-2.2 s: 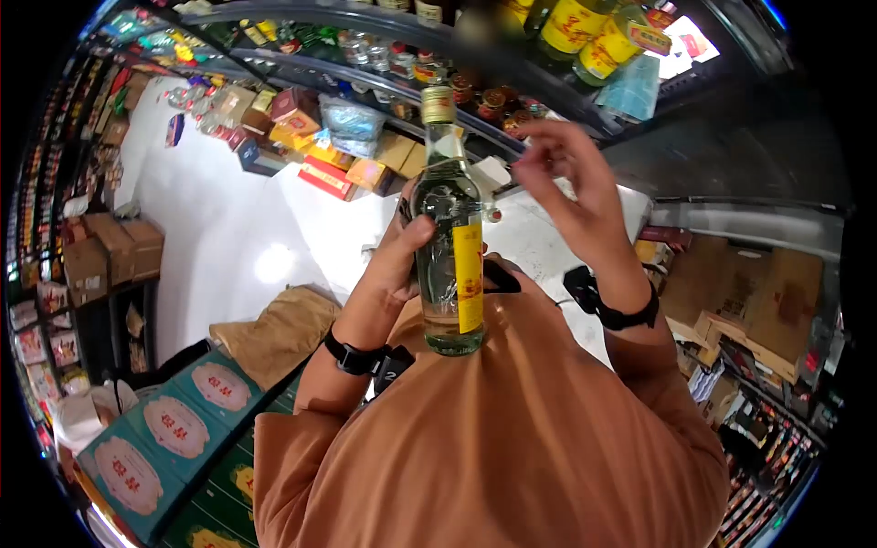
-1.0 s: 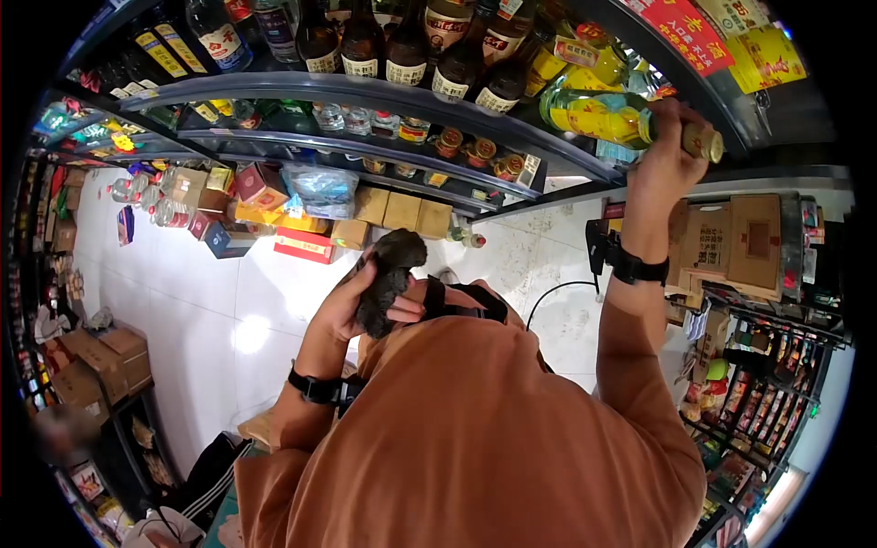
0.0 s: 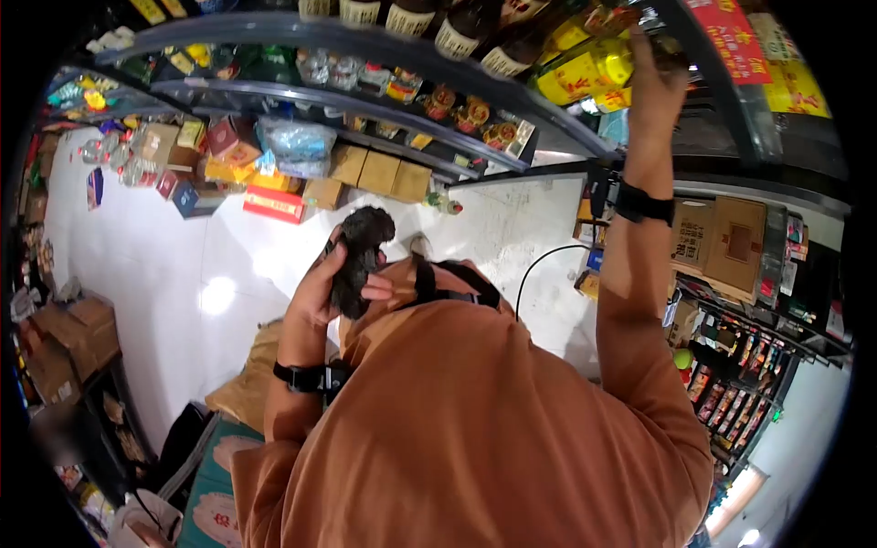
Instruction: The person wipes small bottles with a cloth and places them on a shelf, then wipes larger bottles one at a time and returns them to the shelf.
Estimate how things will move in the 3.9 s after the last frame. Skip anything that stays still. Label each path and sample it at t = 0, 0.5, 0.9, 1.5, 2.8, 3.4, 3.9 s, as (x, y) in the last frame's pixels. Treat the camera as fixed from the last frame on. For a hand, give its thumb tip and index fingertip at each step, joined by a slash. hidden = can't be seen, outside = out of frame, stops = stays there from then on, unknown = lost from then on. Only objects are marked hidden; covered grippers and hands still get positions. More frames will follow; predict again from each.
dark gray cloth: (359, 258) (376, 270) (379, 286) (396, 270) (398, 276) (557, 503) (616, 385)
yellow-label glass bottle with gold cap: (438, 200) (438, 200) (438, 200) (436, 199) (489, 297) (633, 407) (655, 397)
left hand: (337, 240)/(361, 222) (361, 261)/(377, 257) (367, 281)/(381, 282) (387, 262)/(394, 267) (368, 277)/(383, 247) (573, 492)/(550, 509) (605, 415)/(613, 362)
right hand: (637, 29)/(652, 32) (486, 220)/(485, 207) (454, 219)/(472, 207) (427, 199)/(439, 192) (559, 332)/(549, 334) (735, 353)/(715, 366) (710, 439)/(709, 421)

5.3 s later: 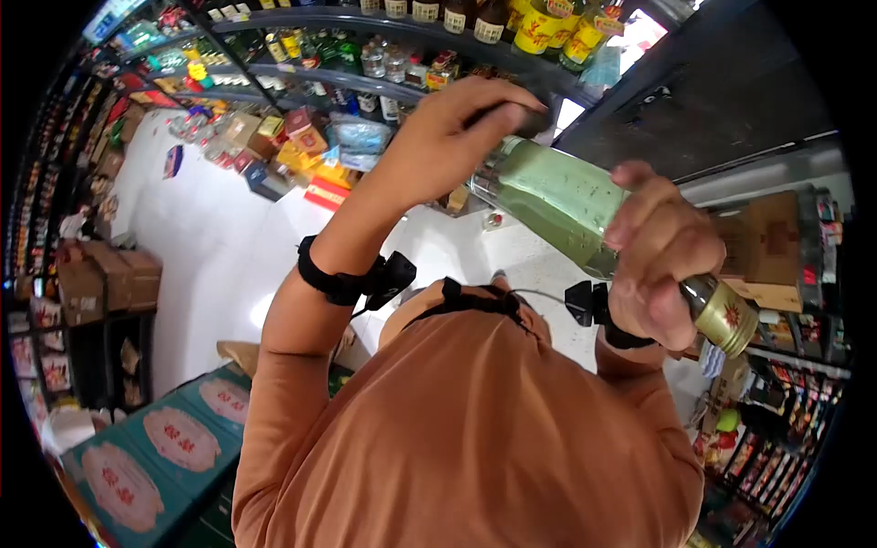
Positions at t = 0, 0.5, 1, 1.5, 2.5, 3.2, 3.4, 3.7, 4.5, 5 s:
dark gray cloth: (518, 121) (607, 240) (632, 197) (540, 107) (574, 138) (671, 200) (608, 145) (480, 81) (478, 18) (640, 104)
yellow-label glass bottle with gold cap: (582, 216) (689, 246) (682, 211) (528, 142) (636, 160) (714, 217) (660, 145) (540, 58) (489, 77) (626, 153)
left hand: (515, 109)/(533, 104) (657, 205)/(650, 201) (633, 253)/(650, 184) (576, 158)/(570, 93) (597, 196)/(595, 119) (677, 242)/(692, 193) (626, 184)/(620, 127) (516, 89)/(462, 53) (478, 26)/(474, 3) (644, 110)/(630, 88)
right hand: (668, 287)/(659, 286) (748, 244)/(734, 253) (737, 163)/(732, 181) (583, 92)/(589, 121) (689, 124)/(676, 140) (760, 192)/(753, 202) (683, 130)/(687, 96) (523, 61)/(538, 25) (507, 82)/(464, 87) (660, 225)/(607, 181)

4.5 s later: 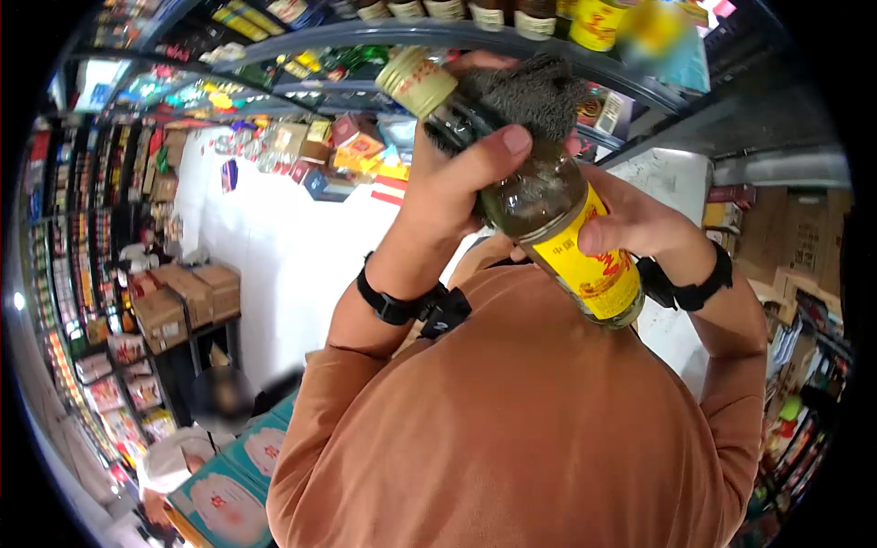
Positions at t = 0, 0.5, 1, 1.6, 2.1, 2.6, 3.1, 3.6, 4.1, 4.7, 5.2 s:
dark gray cloth: (523, 99) (752, 210) (663, 211) (474, 58) (565, 149) (621, 220) (454, 264) (421, 246) (416, 221) stops
yellow-label glass bottle with gold cap: (551, 219) (660, 263) (681, 238) (588, 194) (598, 177) (677, 221) (707, 57) (657, 38) stops
left hand: (526, 134)/(509, 55) (758, 240)/(742, 167) (665, 152)/(654, 139) (497, 55)/(451, 28) (596, 114)/(606, 108) (644, 169)/(654, 174) (429, 244)/(453, 239) (395, 227)/(420, 221) (397, 197)/(422, 197) stops
right hand: (577, 240)/(518, 192) (732, 361)/(694, 273) (718, 289)/(731, 225) (642, 262)/(621, 169) (622, 229)/(642, 150) (756, 138)/(753, 144) (751, 18)/(752, 23) outside outside outside outside

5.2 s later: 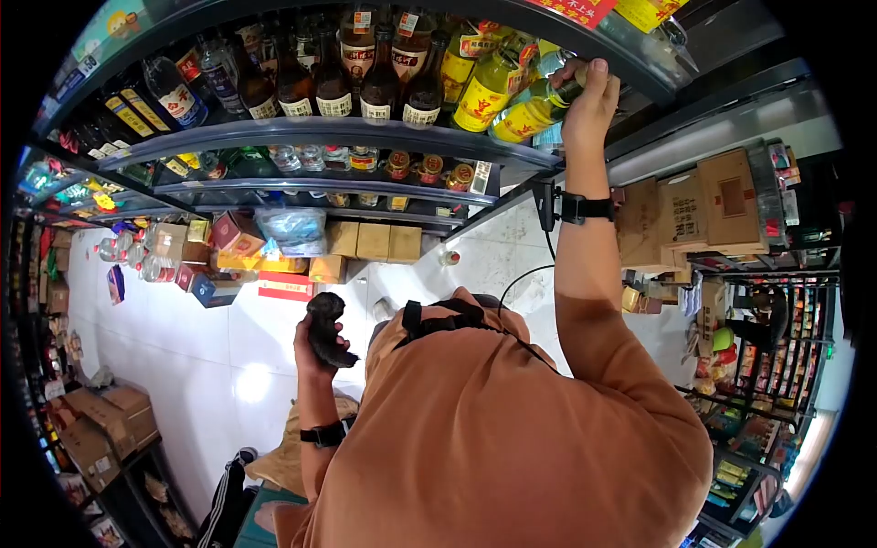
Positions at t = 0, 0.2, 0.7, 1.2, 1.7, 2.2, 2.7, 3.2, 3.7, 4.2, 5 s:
dark gray cloth: (327, 329) (330, 328) (335, 326) (355, 320) (464, 314) (429, 357) (441, 360) (431, 359) (441, 334) (542, 379) (604, 336)
clear glass bottle with red cap: (451, 256) (451, 256) (451, 256) (451, 256) (451, 256) (451, 256) (446, 262) (451, 275) (491, 313) (651, 353) (637, 364)
left hand: (304, 311)/(326, 305) (308, 310)/(329, 304) (314, 308)/(334, 304) (341, 312)/(344, 297) (462, 317)/(449, 298) (426, 359)/(419, 352) (435, 361)/(436, 360) (427, 359)/(424, 357) (462, 348)/(425, 325) (555, 405)/(522, 371) (614, 357)/(614, 328)
right hand: (600, 58)/(578, 64) (594, 60)/(567, 56) (551, 55)/(577, 37) (570, 141)/(573, 131) (559, 251)/(555, 247) (499, 275)/(497, 267) (445, 261)/(447, 248) (455, 257)/(450, 256) (527, 240)/(505, 251) (712, 281)/(690, 293) (660, 343)/(641, 329)

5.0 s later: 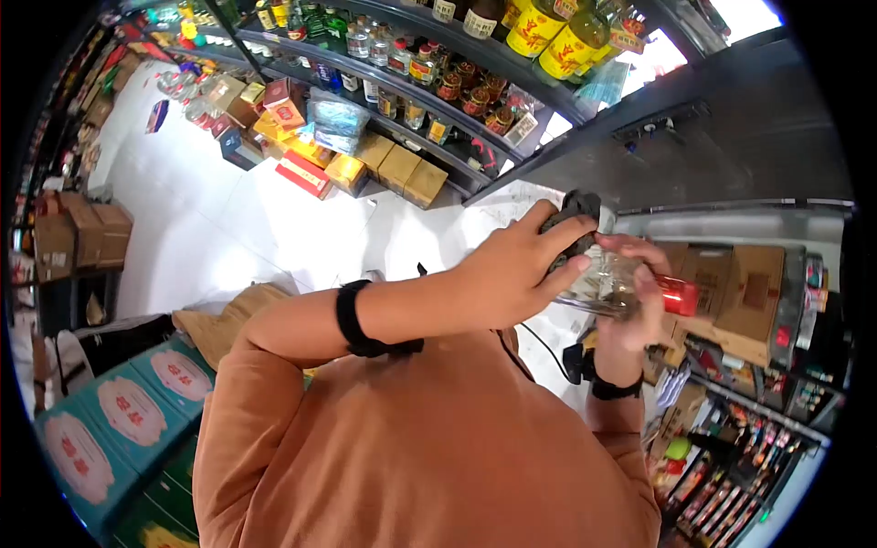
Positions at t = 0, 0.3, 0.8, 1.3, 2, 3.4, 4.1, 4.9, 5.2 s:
dark gray cloth: (573, 226) (492, 203) (529, 286) (623, 266) (607, 303) (529, 232) (541, 254) (307, 248) (220, 258)
clear glass bottle with red cap: (606, 282) (525, 276) (602, 315) (642, 296) (664, 330) (575, 256) (532, 363) (371, 347) (389, 312)
left hand: (579, 258)/(588, 227) (491, 224)/(507, 197) (528, 331)/(565, 255) (627, 331)/(638, 246) (608, 364)/(635, 278) (588, 249)/(540, 149) (521, 317)/(527, 215) (308, 315)/(321, 183) (138, 258)/(211, 148)
right hand: (643, 272)/(623, 247) (573, 275)/(558, 245) (694, 283)/(673, 261) (655, 269)/(663, 271) (740, 310)/(724, 309) (573, 293)/(625, 226) (596, 395)/(504, 322) (434, 412)/(413, 281) (409, 365)/(427, 270)

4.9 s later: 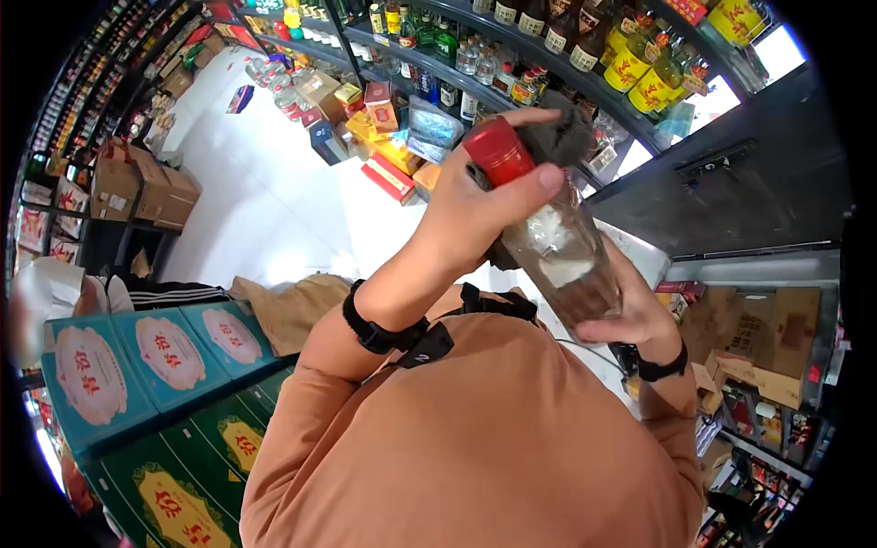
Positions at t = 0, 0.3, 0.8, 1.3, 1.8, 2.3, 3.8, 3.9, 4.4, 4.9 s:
dark gray cloth: (548, 144) (463, 137) (608, 200) (707, 242) (712, 221) (632, 205) (522, 200) (545, 202) (574, 223) (531, 241)
clear glass bottle with red cap: (555, 247) (544, 245) (617, 297) (708, 309) (714, 293) (657, 260) (553, 213) (575, 215) (618, 219) (580, 214)
left hand: (561, 174)/(549, 115) (416, 94)/(460, 68) (610, 259)/(630, 222) (717, 256)/(712, 244) (717, 210)/(708, 197) (650, 197)/(635, 172) (546, 184)/(544, 184) (572, 183)/(562, 188) (572, 205)/(577, 207) (525, 211)/(537, 214)
right hand: (581, 326)/(564, 225) (547, 300)/(580, 213) (622, 358)/(611, 276) (694, 345)/(719, 288) (701, 338)/(707, 275) (652, 300)/(668, 236) (564, 140)/(544, 141) (581, 145)/(575, 154) (641, 182)/(642, 177) (610, 182)/(591, 181)

